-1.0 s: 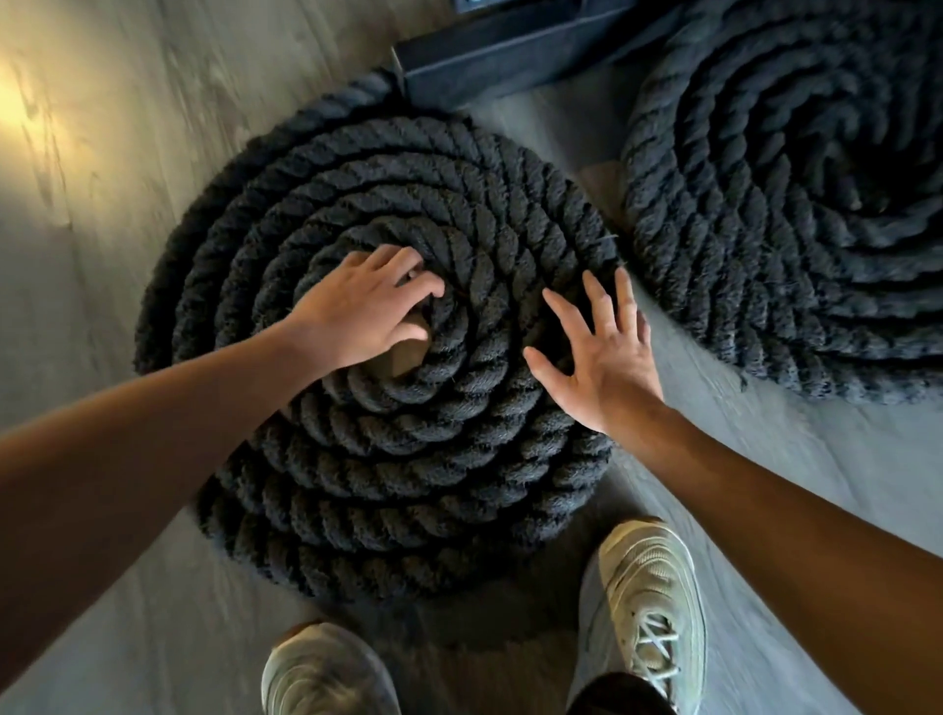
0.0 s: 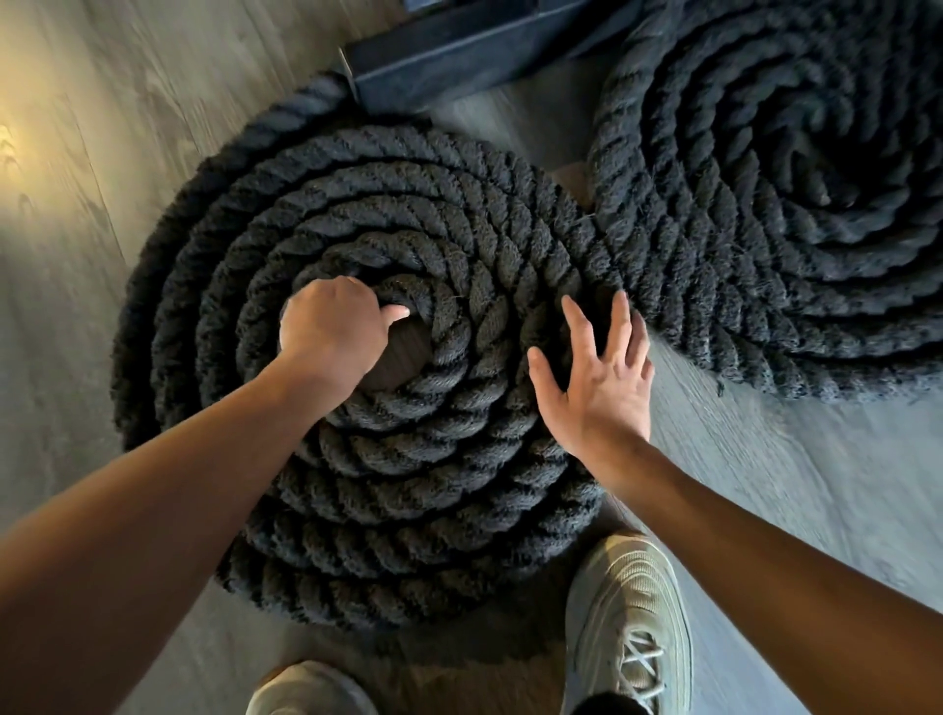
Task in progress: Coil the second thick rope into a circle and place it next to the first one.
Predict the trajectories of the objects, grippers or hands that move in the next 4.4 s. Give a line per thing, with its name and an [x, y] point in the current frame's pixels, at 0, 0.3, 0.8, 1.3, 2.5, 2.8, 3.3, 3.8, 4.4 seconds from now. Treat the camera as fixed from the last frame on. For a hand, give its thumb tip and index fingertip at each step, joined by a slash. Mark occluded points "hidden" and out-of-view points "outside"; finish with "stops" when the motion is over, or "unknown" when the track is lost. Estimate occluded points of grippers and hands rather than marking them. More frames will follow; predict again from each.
thick black coiled rope: [386, 354] [389, 356] [383, 357] [392, 356] [415, 346] [415, 346] [415, 346] [400, 347] [383, 351]
left hand: [406, 302]/[344, 318] [362, 340]/[326, 322] [179, 373]/[150, 357] [204, 394]/[156, 373] [656, 344]/[675, 278] [666, 328]/[681, 278] [422, 351]/[399, 314] [206, 441]/[174, 395] [220, 490]/[199, 443]
right hand: [538, 350]/[575, 300] [552, 352]/[588, 300] [610, 349]/[634, 307] [615, 324]/[638, 282] [737, 321]/[818, 285] [740, 330]/[828, 273] [612, 383]/[668, 331] [602, 384]/[651, 321] [606, 376]/[647, 310]

